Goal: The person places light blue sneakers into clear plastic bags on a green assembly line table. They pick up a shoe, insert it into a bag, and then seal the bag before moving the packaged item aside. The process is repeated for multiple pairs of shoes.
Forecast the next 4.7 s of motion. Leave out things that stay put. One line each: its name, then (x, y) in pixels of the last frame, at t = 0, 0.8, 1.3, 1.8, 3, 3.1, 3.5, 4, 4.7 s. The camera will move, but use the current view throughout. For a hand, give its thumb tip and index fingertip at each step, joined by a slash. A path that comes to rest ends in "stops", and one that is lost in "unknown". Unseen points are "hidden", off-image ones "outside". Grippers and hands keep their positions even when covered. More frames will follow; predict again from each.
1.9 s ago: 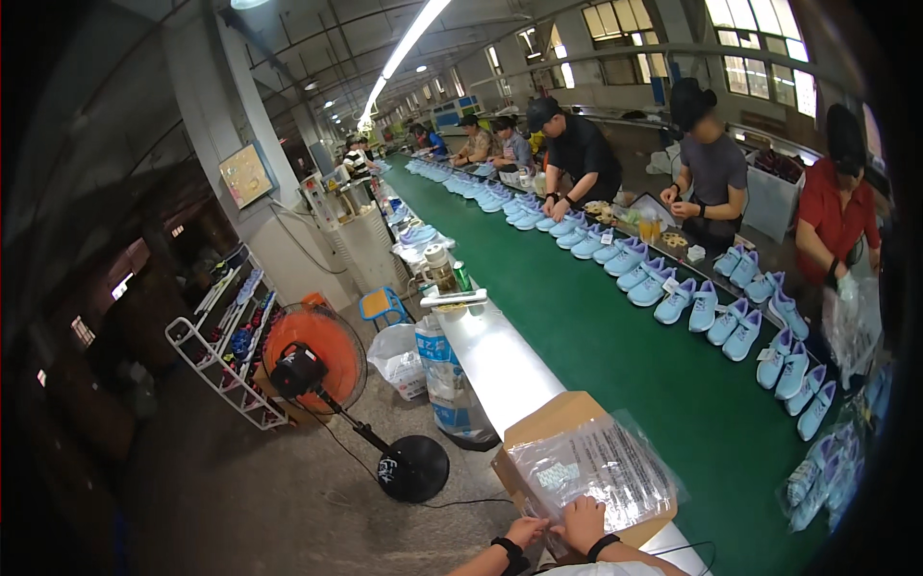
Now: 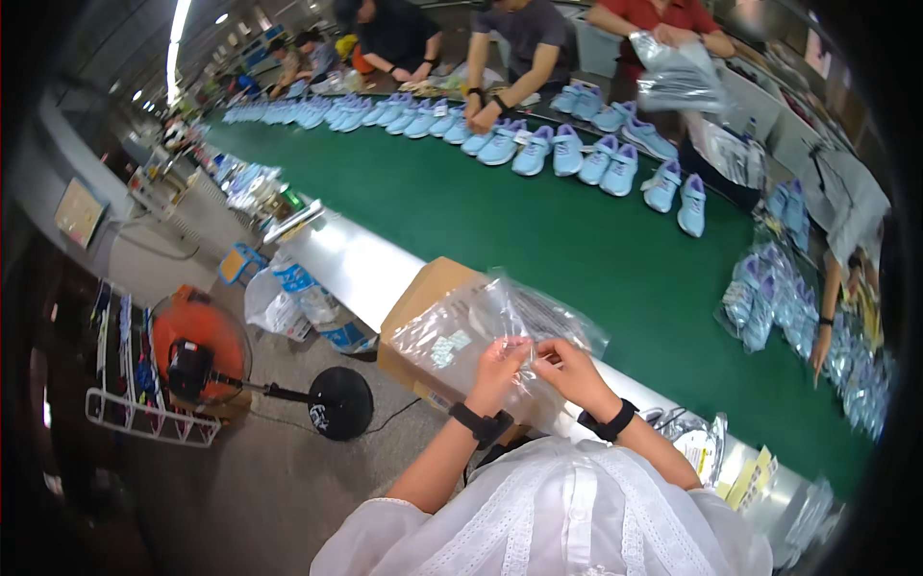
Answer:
clear plastic bag: (522, 346) (587, 354) (649, 366) (626, 351) (657, 344) (673, 347) (637, 343) (684, 293) (634, 262)
left hand: (524, 343)/(527, 338) (585, 333)/(579, 299) (644, 310)/(639, 329) (602, 282)/(607, 294) (629, 345)/(627, 351) (630, 358)/(634, 362) (614, 317)/(609, 324) (583, 273)/(579, 274) (568, 235)/(575, 238)
right hand: (535, 362)/(541, 366) (614, 353)/(608, 339) (669, 341)/(685, 321) (613, 412)/(627, 400) (638, 352)/(648, 330) (652, 338)/(675, 329) (647, 355)/(651, 349) (681, 274)/(711, 246) (661, 277)/(647, 277)

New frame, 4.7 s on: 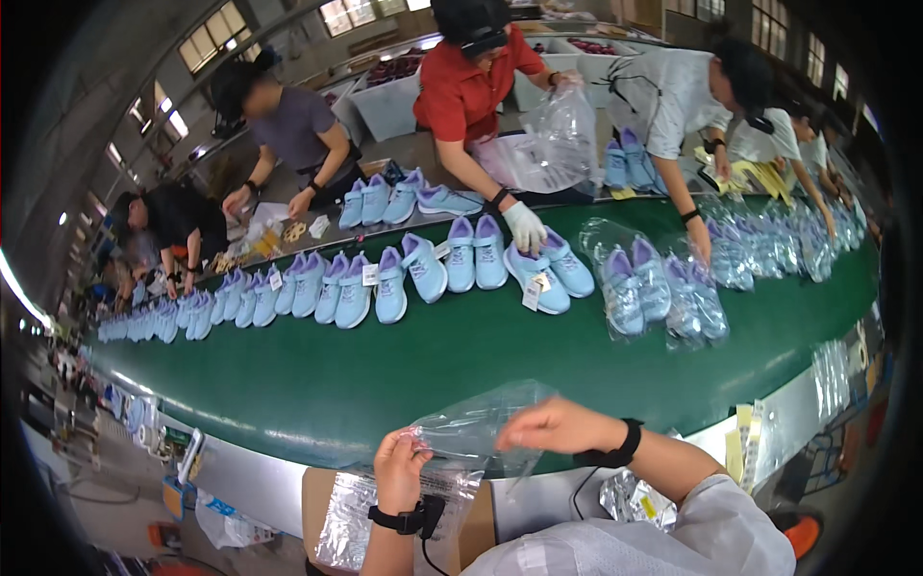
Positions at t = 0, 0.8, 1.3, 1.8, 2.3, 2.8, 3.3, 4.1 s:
clear plastic bag: (483, 429) (430, 413) (414, 412) (430, 419) (460, 439) (493, 454) (450, 454) (410, 439)
pair of light blue sneakers: (476, 255) (490, 257) (536, 382) (532, 402) (576, 410) (542, 478) (519, 480) (481, 453)
left hand: (403, 436)/(412, 432) (388, 459)/(380, 447) (371, 422)/(390, 421) (399, 410)/(413, 412) (411, 395)/(431, 402) (455, 426)/(472, 429) (495, 435)/(496, 427) (522, 475)/(498, 442)
right hand: (516, 442)/(504, 442) (482, 264)/(487, 245) (555, 373)/(551, 374) (530, 419)/(551, 397) (592, 425)/(594, 400) (558, 479)/(551, 455) (530, 495)/(539, 475) (502, 486)/(513, 473)

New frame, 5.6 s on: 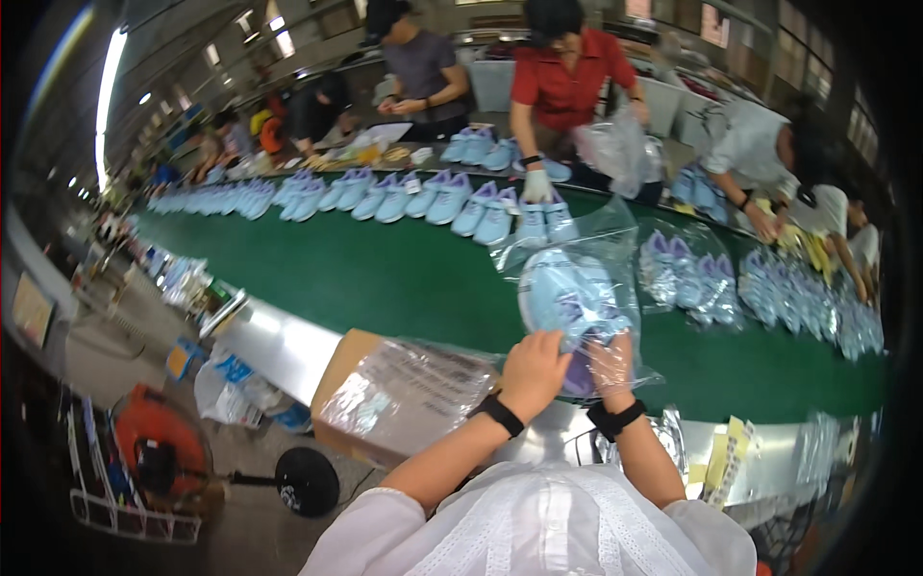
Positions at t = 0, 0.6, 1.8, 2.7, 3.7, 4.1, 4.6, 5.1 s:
clear plastic bag: (574, 288) (583, 289) (513, 351) (579, 323) (621, 341) (666, 313) stops
pair of light blue sneakers: (570, 310) (582, 303) (517, 356) (578, 315) (620, 338) (665, 313) stops
left hand: (566, 357)/(559, 336) (590, 349)/(588, 346) (641, 348)/(633, 347) (569, 405)/(559, 402) (575, 361)/(577, 360) (426, 392)/(428, 391) (391, 452)/(395, 451) (410, 440)/(417, 444)
right hand: (591, 340)/(603, 336) (594, 337)/(614, 326) (526, 389)/(522, 364) (592, 319)/(604, 314) (611, 341)/(619, 347) (569, 270)/(558, 271) (425, 443)/(406, 423) (432, 445)/(409, 422)

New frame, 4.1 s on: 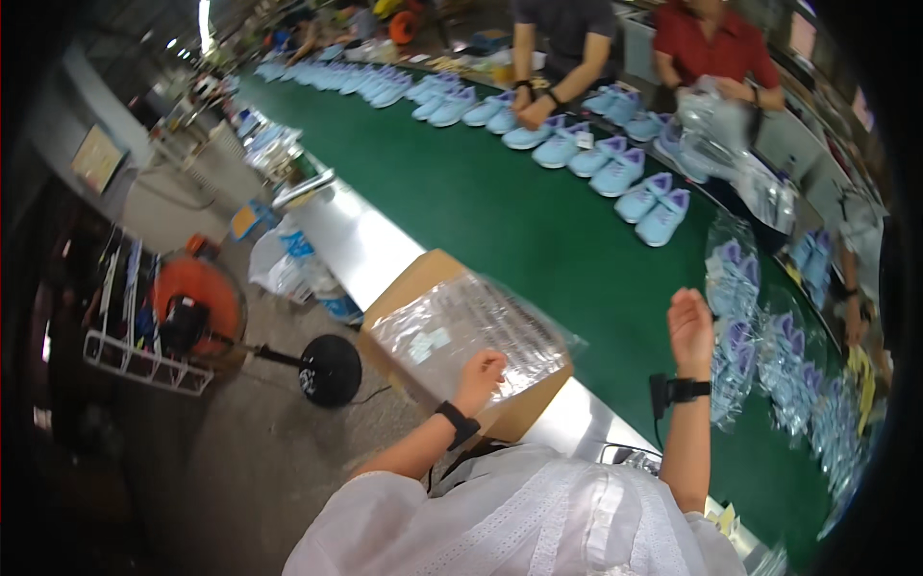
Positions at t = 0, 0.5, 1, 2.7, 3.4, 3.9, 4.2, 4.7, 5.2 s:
clear plastic bag: (469, 338) (469, 338) (478, 339) (445, 347) (560, 350) (574, 346) (577, 357) (614, 349) (607, 335)
left hand: (500, 360)/(502, 358) (434, 405)/(438, 404) (456, 395)/(460, 400) (459, 365)/(469, 363) (500, 357)/(508, 365) (548, 372)/(562, 356) (557, 370)/(562, 363) (573, 400)/(585, 384) (572, 392)/(583, 379)
right hand: (699, 298)/(688, 293) (474, 410)/(465, 383) (478, 412)/(466, 381) (500, 352)/(499, 358) (591, 408)/(585, 402) (558, 412)/(567, 408) (576, 416)/(586, 415) (582, 396)/(576, 397) (597, 391)/(589, 392)

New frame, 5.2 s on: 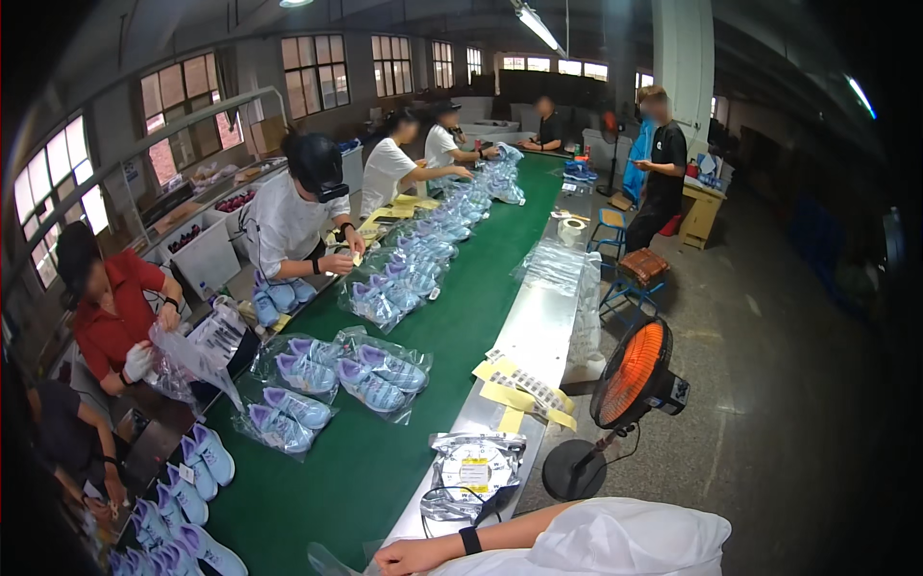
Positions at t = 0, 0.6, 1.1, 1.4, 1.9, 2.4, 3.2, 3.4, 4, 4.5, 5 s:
clear plastic bag: (335, 560) outside outside (355, 568) (356, 563) outside (372, 571) (380, 568) (340, 556) (341, 555) (338, 569)
left hand: outside outside/(391, 573) outside outside outside/(378, 570) outside outside outside outside outside outside
right hand: outside outside outside/(366, 569) (395, 574)/(369, 565) (400, 575)/(390, 572) (385, 553)/(382, 551) (372, 549)/(368, 548) (370, 542)/(365, 538) outside outside (373, 562)/(367, 556)

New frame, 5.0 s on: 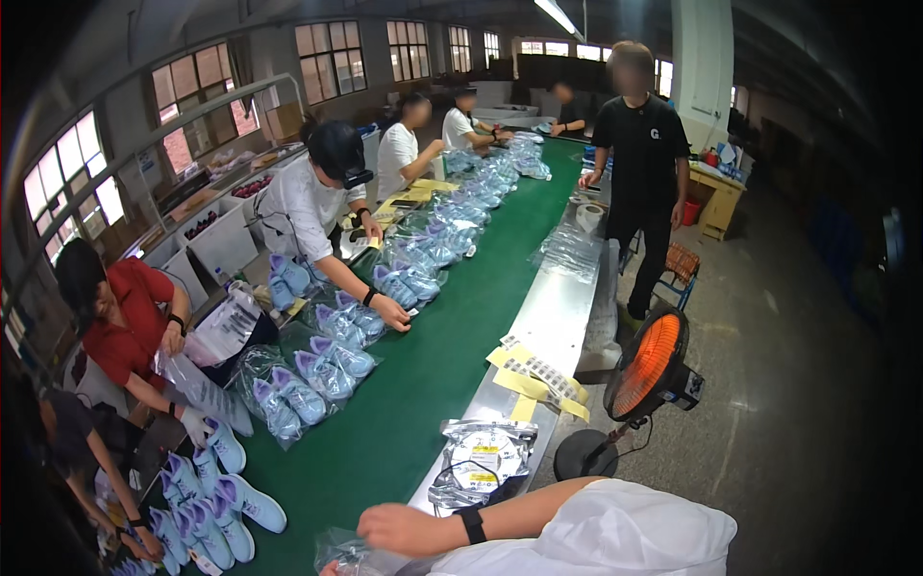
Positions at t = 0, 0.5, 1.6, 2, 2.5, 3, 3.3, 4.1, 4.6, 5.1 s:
clear plastic bag: (346, 552) (358, 526) (355, 543) (338, 533) (317, 542) (355, 503) (327, 521) (339, 529) (287, 536) (288, 561)
left hand: (328, 574)/(331, 567) (353, 558)/(358, 546) (342, 567)/(349, 564) (298, 567)/(316, 566) (390, 551)/(409, 540) outside/(393, 568) outside outside outside outside
right hand: (380, 546)/(374, 539) outside (419, 567)/(415, 564) (402, 521)/(396, 517) (365, 555)/(329, 537) (367, 522)/(345, 502) (339, 526)/(307, 499) (341, 514)/(315, 477) (295, 541)/(262, 511) (216, 500)/(218, 500)

